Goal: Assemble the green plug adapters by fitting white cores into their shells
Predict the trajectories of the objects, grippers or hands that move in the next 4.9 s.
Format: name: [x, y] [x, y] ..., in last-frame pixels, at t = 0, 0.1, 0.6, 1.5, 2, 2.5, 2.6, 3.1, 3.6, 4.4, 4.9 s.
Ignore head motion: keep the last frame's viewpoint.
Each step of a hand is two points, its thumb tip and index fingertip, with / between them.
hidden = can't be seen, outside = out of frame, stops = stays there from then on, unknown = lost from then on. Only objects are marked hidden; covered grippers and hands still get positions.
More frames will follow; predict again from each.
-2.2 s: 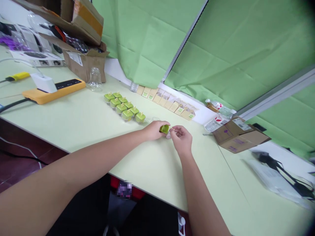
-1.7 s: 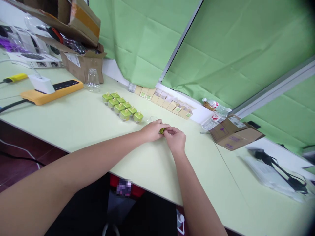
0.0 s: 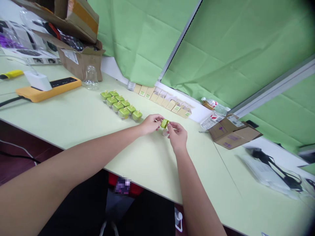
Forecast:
green plastic shell: [164, 124] [165, 124] [167, 125] [171, 123] [166, 120] stops
white core: [165, 132] [165, 132] [165, 132] [165, 132] [165, 132] [170, 125] stops
left hand: [161, 123]/[165, 121] [161, 123]/[166, 122] [164, 125]/[166, 123] [169, 122]/[170, 125] [166, 117]/[166, 120] stops

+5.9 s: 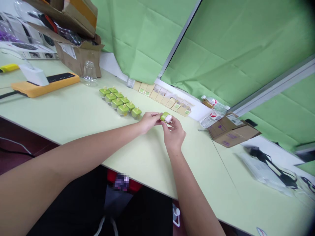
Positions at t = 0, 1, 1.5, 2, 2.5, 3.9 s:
right hand: [164, 122]/[170, 116] [164, 121]/[171, 116] [164, 121]/[170, 118] [164, 121]/[171, 118] [170, 118]/[171, 119] [169, 117]/[170, 119]

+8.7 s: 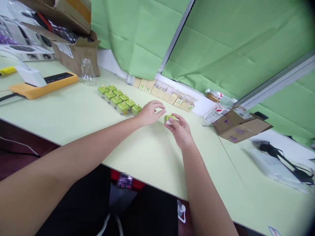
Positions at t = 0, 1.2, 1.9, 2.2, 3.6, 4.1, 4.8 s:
green plastic shell: [170, 119] [164, 122] [161, 123] stops
clear plastic cup base: [158, 112] [161, 126] hidden hidden hidden hidden hidden
left hand: [164, 112]/[165, 110] [162, 131]/[166, 123] [164, 131]/[164, 123] [164, 131]/[164, 123] [164, 130]/[166, 126] stops
right hand: [170, 118]/[172, 115] [163, 124]/[166, 120] [163, 123]/[164, 123] stops

